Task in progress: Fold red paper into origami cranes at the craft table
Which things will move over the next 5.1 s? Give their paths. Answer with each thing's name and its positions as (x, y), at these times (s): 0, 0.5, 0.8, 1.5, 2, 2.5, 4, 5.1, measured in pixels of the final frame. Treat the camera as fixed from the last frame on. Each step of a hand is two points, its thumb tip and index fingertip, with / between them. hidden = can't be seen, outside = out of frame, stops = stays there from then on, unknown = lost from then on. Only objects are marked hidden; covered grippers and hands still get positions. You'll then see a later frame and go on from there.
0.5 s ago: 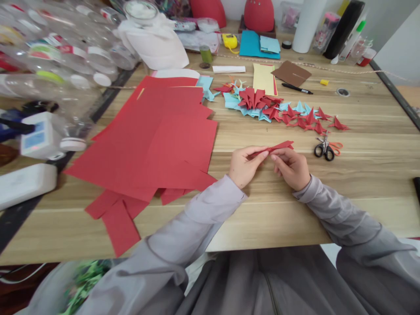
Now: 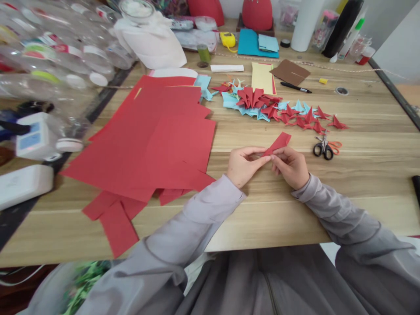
folded red origami paper: (278, 144) (278, 144) (281, 147) (288, 148) (283, 160) (279, 163) (291, 149) (283, 147)
left hand: (273, 157)/(269, 150) (270, 153)/(269, 151) (270, 153)/(274, 153) (267, 153)/(271, 153) (274, 157)/(270, 156) (266, 153)/(268, 150) (275, 158)/(267, 155) (277, 157)/(274, 168)
right hand: (269, 156)/(272, 157) (269, 158)/(270, 158) (268, 158)/(272, 158) (282, 158)/(285, 157) (287, 170)/(282, 164) (288, 171)/(275, 167) (281, 160)/(283, 154) (272, 163)/(267, 154)

